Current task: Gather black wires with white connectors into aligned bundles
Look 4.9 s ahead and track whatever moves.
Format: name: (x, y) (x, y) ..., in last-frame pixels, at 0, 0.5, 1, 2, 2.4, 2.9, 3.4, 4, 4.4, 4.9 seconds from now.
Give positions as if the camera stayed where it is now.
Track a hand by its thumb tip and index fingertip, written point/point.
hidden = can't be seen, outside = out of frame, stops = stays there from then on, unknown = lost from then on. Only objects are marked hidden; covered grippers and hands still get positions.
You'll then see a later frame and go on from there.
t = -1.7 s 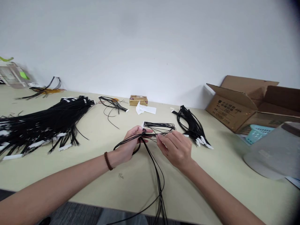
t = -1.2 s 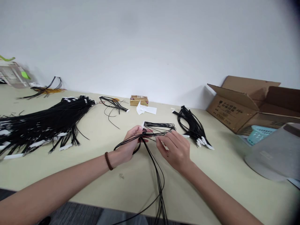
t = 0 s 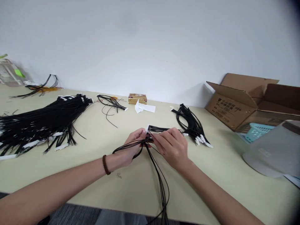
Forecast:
black wire bundle with white connectors: (147, 138) (149, 140) (146, 137) (147, 136) (148, 137) (148, 136) (145, 133) (141, 133) (144, 133) (144, 134)
left hand: (149, 130)/(150, 138) (150, 132)/(150, 140) (149, 130)/(151, 136) (148, 130)/(149, 133) (149, 131)/(150, 133) (149, 131)/(150, 133) (146, 129)/(146, 131) (143, 128)/(145, 129) (145, 128)/(151, 130) (145, 128)/(151, 132)
right hand: (155, 138)/(154, 137) (156, 138)/(154, 139) (160, 132)/(158, 132) (153, 139)/(153, 140) (155, 140)/(154, 143) (154, 140)/(152, 142) (155, 139)/(149, 139) unknown

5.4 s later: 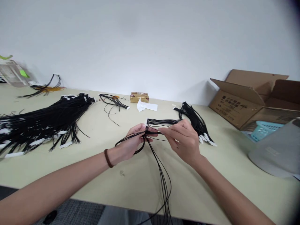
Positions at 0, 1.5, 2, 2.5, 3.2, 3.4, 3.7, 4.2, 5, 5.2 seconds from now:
black wire bundle with white connectors: (147, 133) (151, 138) (151, 137) (147, 135) (142, 132) (142, 133) (142, 132) (145, 133) stops
left hand: (148, 126)/(154, 131) (154, 129)/(156, 138) (153, 131)/(155, 134) (149, 130)/(151, 131) (145, 128)/(148, 127) (144, 128)/(146, 127) (145, 126)/(148, 128) (147, 125)/(152, 131) (147, 125)/(150, 132) (147, 125)/(150, 133)
right hand: (167, 130)/(159, 131) (159, 135)/(159, 136) (162, 133)/(158, 131) (153, 145)/(149, 145) (171, 124)/(167, 124) (199, 109)/(193, 112) (177, 122)/(175, 122) (160, 135)/(160, 138) stops

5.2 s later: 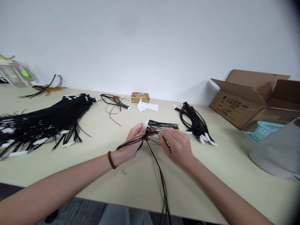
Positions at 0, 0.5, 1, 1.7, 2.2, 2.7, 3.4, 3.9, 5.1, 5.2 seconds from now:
black wire bundle with white connectors: (147, 133) (148, 132) (148, 133) (151, 135) (152, 137) (154, 137) (151, 135) (148, 131) (143, 130) (143, 130)
left hand: (147, 124)/(150, 132) (147, 124)/(149, 133) (148, 124)/(149, 133) (152, 128)/(148, 137) (153, 129)/(151, 138) (154, 131)/(152, 139) (152, 129)/(155, 134) (149, 126)/(149, 127) (144, 127)/(147, 127) (144, 127)/(146, 126)
right hand: (161, 135)/(161, 139) (161, 135)/(160, 139) (160, 135)/(160, 140) (159, 136)/(160, 141) (159, 135)/(159, 140) (159, 136)/(160, 142) (183, 118)/(186, 122) (160, 138)/(156, 139) (196, 112)/(188, 117) (202, 110)/(194, 110)

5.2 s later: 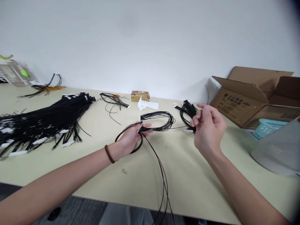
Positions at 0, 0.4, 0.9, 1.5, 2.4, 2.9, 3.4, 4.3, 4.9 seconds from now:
black wire bundle with white connectors: (143, 129) (145, 129) (147, 130) (148, 131) (153, 135) (152, 135) (148, 132) (146, 131) (145, 129)
left hand: (144, 126)/(146, 125) (148, 124)/(152, 126) (148, 123)/(154, 128) (149, 124)/(155, 129) (156, 127)/(158, 135) (155, 128)/(157, 134) (148, 128)/(149, 127) (148, 126)/(149, 127) (146, 121)/(149, 127)
right hand: (203, 108)/(195, 108) (167, 129)/(160, 129) (169, 128)/(163, 128) (166, 130)/(160, 128) (161, 133)/(160, 134) (162, 133)/(158, 133) (152, 144)/(150, 145) (162, 130)/(156, 129) (166, 129)/(163, 131)

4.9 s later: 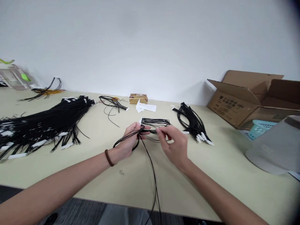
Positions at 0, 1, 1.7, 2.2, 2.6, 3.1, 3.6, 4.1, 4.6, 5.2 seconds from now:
black wire bundle with white connectors: (142, 131) (142, 131) (142, 131) (143, 132) (145, 133) (148, 136) (144, 132) (140, 129) stops
left hand: (143, 124)/(146, 129) (144, 123)/(147, 128) (145, 124)/(148, 128) (144, 124)/(145, 131) (145, 125)/(146, 134) (148, 129)/(146, 138) (146, 127)/(149, 130) (139, 123)/(141, 124) stops
right hand: (161, 130)/(159, 133) (156, 135)/(155, 138) (157, 135)/(155, 137) (156, 135)/(157, 140) (157, 135)/(156, 140) (157, 136)/(156, 140) (165, 127)/(166, 125) (154, 142)/(152, 146) (153, 143)/(149, 147) (159, 133)/(154, 132)

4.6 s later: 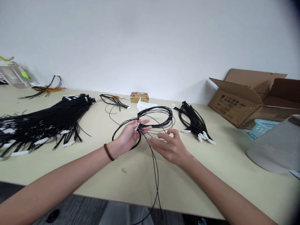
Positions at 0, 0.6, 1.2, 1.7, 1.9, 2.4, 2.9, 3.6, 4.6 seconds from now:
black wire bundle with white connectors: (142, 127) (141, 127) (139, 128) (147, 131) (148, 132) (149, 132) (149, 132) (152, 134) (141, 126)
left hand: (140, 121)/(143, 122) (142, 122)/(144, 122) (141, 123)/(143, 123) (148, 124)/(154, 128) (149, 124)/(155, 128) (149, 124)/(155, 129) (150, 125)/(154, 129) (154, 127)/(156, 135) (139, 123)/(141, 121)
right hand: (155, 141)/(152, 145) (162, 131)/(157, 130) (186, 116)/(182, 112) (162, 129)/(160, 130) (162, 130)/(159, 130) (162, 131)/(158, 132) (162, 131)/(159, 131) (160, 133)/(158, 134) (172, 120)/(169, 120)

